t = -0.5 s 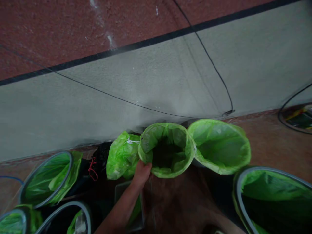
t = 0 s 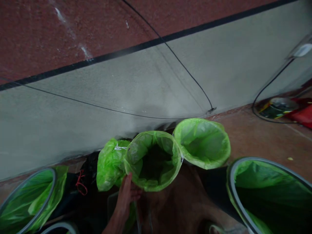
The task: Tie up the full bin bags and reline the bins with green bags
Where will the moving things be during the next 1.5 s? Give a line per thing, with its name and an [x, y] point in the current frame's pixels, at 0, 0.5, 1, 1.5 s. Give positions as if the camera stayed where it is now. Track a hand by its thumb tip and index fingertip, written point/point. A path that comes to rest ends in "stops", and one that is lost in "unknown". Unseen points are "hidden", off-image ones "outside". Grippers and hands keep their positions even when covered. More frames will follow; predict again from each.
grey plastic bin rim ring: hidden hidden [251, 128] [244, 127]
dark blue bin with green liner: hidden hidden [248, 133] [241, 132]
left hand: [133, 173]/[135, 177] [200, 165]/[200, 174] [195, 158]/[198, 161] [191, 157]/[193, 159]

